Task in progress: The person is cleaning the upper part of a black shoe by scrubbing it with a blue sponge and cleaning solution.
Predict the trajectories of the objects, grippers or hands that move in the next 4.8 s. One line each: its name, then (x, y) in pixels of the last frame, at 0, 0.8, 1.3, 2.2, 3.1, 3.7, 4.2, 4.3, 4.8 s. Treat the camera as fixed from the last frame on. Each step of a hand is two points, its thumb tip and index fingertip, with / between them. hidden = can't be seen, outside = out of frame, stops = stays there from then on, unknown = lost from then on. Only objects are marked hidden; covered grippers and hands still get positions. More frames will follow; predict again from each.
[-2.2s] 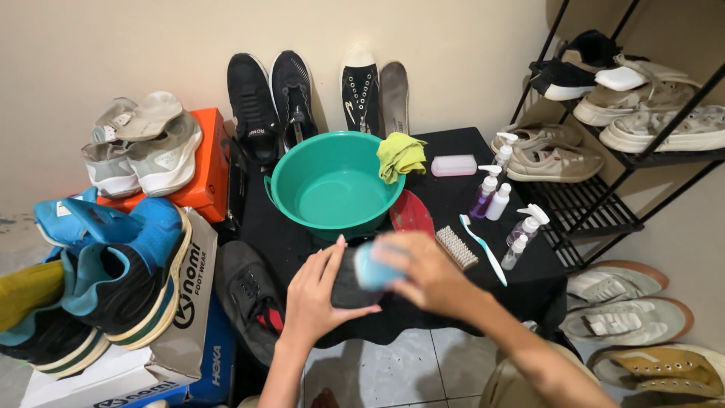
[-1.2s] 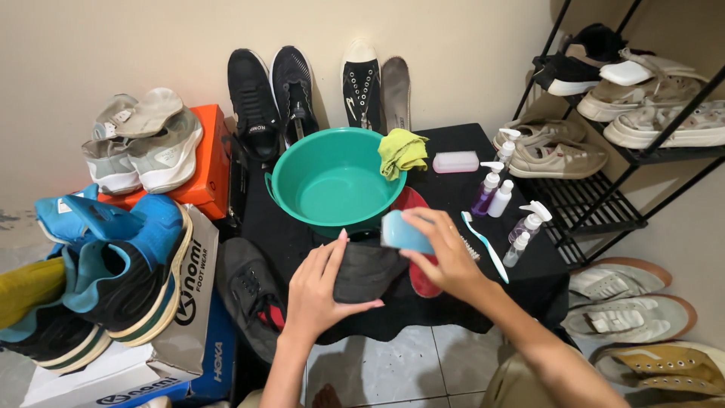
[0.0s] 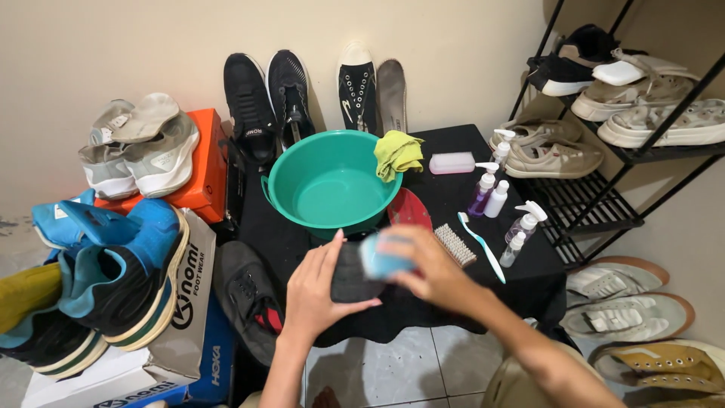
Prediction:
blue scrub brush: (384, 256) (389, 267) (395, 257) (391, 271) (388, 287) (401, 235) (400, 253) (394, 273) (387, 272)
left hand: (381, 299)/(342, 235) (396, 313)/(360, 244) (393, 309)/(355, 242) stops
right hand: (388, 275)/(381, 249) (390, 285)/(385, 260) (398, 273)/(392, 252) (395, 282)/(388, 266) (392, 298)/(385, 284) (399, 256)/(397, 224) (397, 270)/(400, 245) (397, 282)/(395, 267) (390, 288)/(387, 263)

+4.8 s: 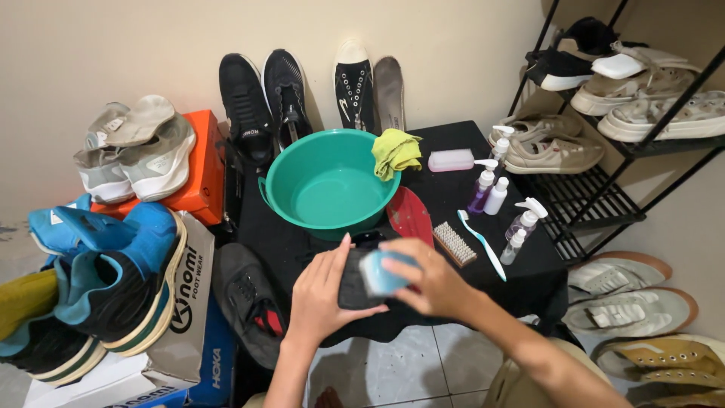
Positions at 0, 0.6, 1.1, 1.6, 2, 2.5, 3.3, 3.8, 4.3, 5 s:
blue scrub brush: (386, 273) (401, 243) (389, 266) (387, 252) (391, 242) (397, 240) (397, 244) (393, 252) (409, 230) (403, 238)
right hand: (389, 289)/(385, 265) (396, 264)/(399, 232) (390, 282)/(384, 260) (387, 274)/(384, 242) (391, 262)/(386, 230) (394, 259)/(393, 228) (395, 262)/(395, 233) (391, 271)/(393, 243) (403, 245)/(412, 213) (398, 258)/(399, 226)

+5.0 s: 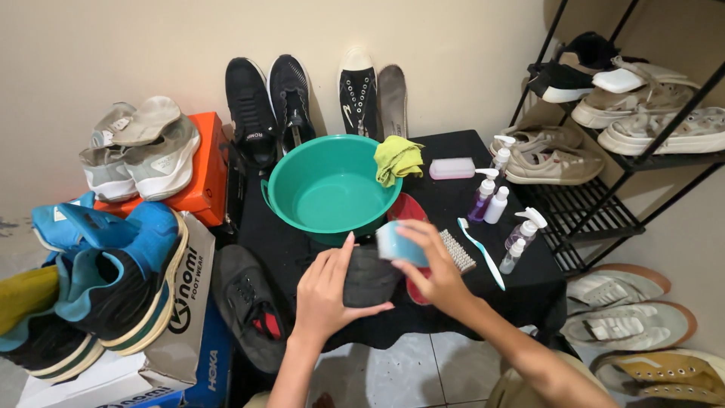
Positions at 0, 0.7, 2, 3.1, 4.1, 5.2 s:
blue scrub brush: (402, 244) (398, 249) (398, 258) (402, 232) (390, 269) (403, 234)
right hand: (397, 263)/(398, 231) (392, 269)/(396, 235) (406, 270)/(399, 251) (404, 250)/(392, 223) (395, 282)/(382, 268) (402, 251)/(390, 225)

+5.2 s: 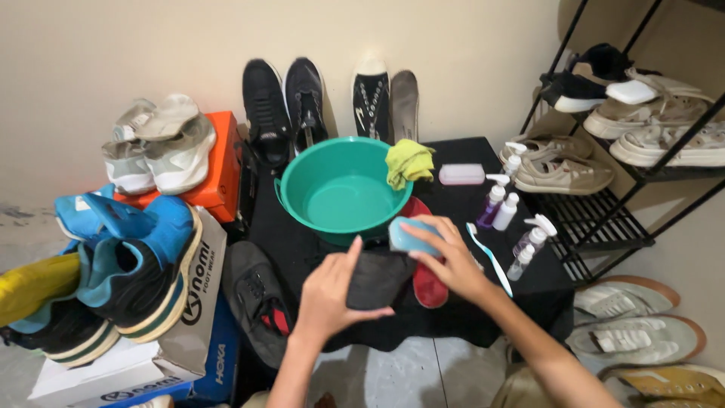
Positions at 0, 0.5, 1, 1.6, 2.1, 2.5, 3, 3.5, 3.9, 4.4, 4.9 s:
blue scrub brush: (415, 237) (411, 262) (397, 285) (413, 244) (399, 281) (395, 291) (401, 266) (413, 236) (406, 244) (411, 238) (403, 259)
right hand: (413, 253)/(403, 227) (413, 280)/(401, 260) (403, 303)/(386, 290) (412, 265)/(398, 242) (398, 298)/(383, 289) (394, 308)/(377, 304) (409, 279)/(397, 267) (413, 256)/(401, 237) (406, 261)/(395, 244) (411, 256)/(408, 231) (409, 273)/(399, 260)

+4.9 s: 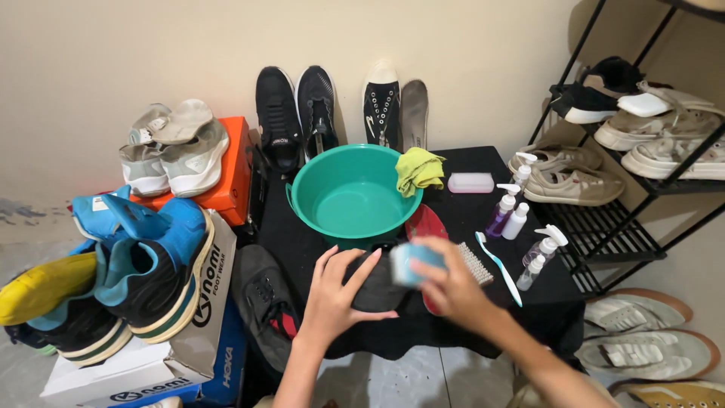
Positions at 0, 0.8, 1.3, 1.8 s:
blue scrub brush: (416, 265) (411, 281) (418, 269) (429, 251)
black canvas shoe: (373, 282) (377, 286) (384, 288) (390, 286)
left hand: (398, 308)/(377, 253) (409, 315)/(389, 258) (413, 318)/(388, 263) (417, 317)/(392, 260)
right hand: (421, 279)/(412, 266) (411, 290)/(395, 289) (425, 283)/(399, 269) (430, 268)/(408, 252)

